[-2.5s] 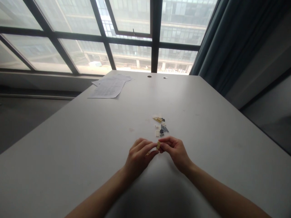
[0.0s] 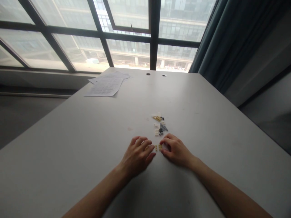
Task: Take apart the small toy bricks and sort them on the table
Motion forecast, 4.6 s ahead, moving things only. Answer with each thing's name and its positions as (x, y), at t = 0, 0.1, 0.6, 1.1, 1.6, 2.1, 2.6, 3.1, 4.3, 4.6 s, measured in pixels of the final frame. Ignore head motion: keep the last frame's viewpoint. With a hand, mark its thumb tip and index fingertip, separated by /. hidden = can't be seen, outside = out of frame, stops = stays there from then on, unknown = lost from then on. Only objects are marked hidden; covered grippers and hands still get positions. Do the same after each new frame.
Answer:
small tan brick: (161, 146) (161, 146) (161, 146) (163, 142) (161, 145) (161, 146) (166, 135) (162, 144) (161, 148) (161, 148)
left hand: (155, 152)/(157, 148) (154, 151)/(158, 147) (155, 149)/(157, 147) (157, 146)/(158, 140) (155, 149)/(157, 147) unknown
right hand: (162, 149)/(159, 145) (162, 149)/(160, 145) (163, 149)/(160, 146) (163, 144)/(162, 141) (162, 149)/(160, 142) (161, 149)/(160, 144) (167, 138)/(165, 136) (163, 146)/(162, 143) (167, 138)/(166, 134) (168, 137)/(166, 134)

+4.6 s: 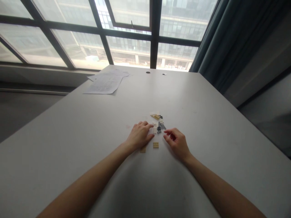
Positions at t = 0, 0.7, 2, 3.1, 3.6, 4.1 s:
white brick: (155, 130) (159, 138) (159, 139) (163, 135) (162, 145) hidden
left hand: (153, 135)/(154, 128) (158, 143)/(158, 139) (156, 142)/(156, 138) (156, 141)/(157, 142) (155, 145)/(156, 145) (159, 157)/(162, 149)
right hand: (165, 135)/(164, 133) (159, 141)/(157, 140) (162, 140)/(161, 135) (166, 134)/(161, 136) (166, 148)/(162, 143) (165, 151)/(161, 144)

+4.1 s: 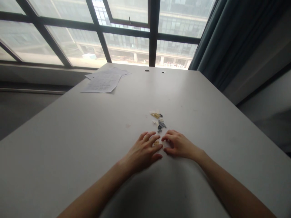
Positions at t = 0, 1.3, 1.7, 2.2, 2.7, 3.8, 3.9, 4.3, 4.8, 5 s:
long thin tan plate: hidden (154, 115) (152, 121) (158, 135) (158, 135) (157, 136) (157, 137) (156, 141) (156, 143) (152, 151)
left hand: (160, 155)/(163, 148) (151, 117)/(152, 117) (149, 122)/(149, 123) (155, 132)/(155, 129) (156, 133)/(156, 130) (154, 128)/(154, 137) (154, 129)/(154, 137) (156, 130)/(153, 141) (154, 128)/(153, 141) (146, 123)/(149, 132)
right hand: (166, 149)/(161, 143) (168, 132)/(167, 130) (168, 130)/(167, 126) (161, 138)/(162, 136) (159, 141)/(160, 137) (160, 140)/(160, 137) (158, 143)/(159, 138) (155, 150)/(156, 132) (153, 153)/(156, 137) (151, 161)/(153, 144)

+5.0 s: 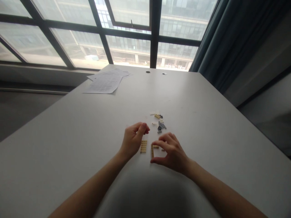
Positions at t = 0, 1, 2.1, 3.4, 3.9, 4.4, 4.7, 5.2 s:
long thin tan plate: (152, 152) (148, 160) stops
thick tan 2x4 brick: (157, 116) (157, 116) (155, 123) (147, 151) (146, 154) (144, 155) (144, 156) (156, 144)
left hand: (146, 124)/(149, 132) (150, 170)/(154, 163) (143, 153)/(145, 151) (143, 155)/(144, 152) (144, 161)/(143, 154) (146, 159)/(144, 149) (145, 160)/(146, 149) (145, 154)/(146, 149)
right hand: (150, 162)/(153, 145) (166, 134)/(166, 129) (157, 123)/(156, 123) (150, 153)/(147, 151) (150, 155)/(151, 153) (146, 162)/(150, 159) (145, 166)/(147, 150) (156, 152)/(157, 139)

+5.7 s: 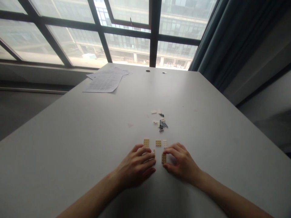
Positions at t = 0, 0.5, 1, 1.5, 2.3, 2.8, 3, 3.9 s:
gray plate: (163, 123) (163, 123) (163, 123) (161, 123) (150, 151) stops
left hand: (154, 168)/(158, 163) (155, 167)/(157, 164) (153, 164)/(157, 162) (152, 162)/(156, 161) (151, 156)/(151, 147) (147, 154)/(147, 153) stops
right hand: (166, 163)/(164, 155) (167, 161)/(162, 149) (168, 121)/(161, 119) (163, 122)/(160, 123) (152, 152)/(151, 144) (151, 153)/(152, 149) (152, 154)/(153, 147) (153, 149)/(154, 151)

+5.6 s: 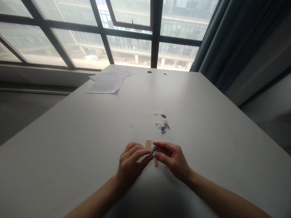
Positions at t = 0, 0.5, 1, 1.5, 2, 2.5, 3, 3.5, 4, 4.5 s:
gray plate: (154, 150) (154, 154) (172, 153) (169, 158) (169, 159) (170, 159) (172, 159) (170, 156) (167, 158) (167, 157)
left hand: (152, 155)/(151, 153) (154, 159)/(151, 158) (163, 175)/(165, 158) (163, 183)/(168, 162) (163, 183)/(167, 162) (162, 184)/(167, 160) (166, 189)/(170, 163) (165, 190)/(170, 165) (164, 182)/(168, 163) (163, 180)/(168, 161)
right hand: (155, 156)/(153, 145) (154, 160)/(153, 150) (174, 156)/(175, 155) (171, 165)/(173, 162) (173, 164)/(166, 154) (173, 165)/(167, 156) (174, 164)/(171, 156) (171, 162)/(169, 154) (169, 163)/(166, 154) (168, 163)/(165, 152)

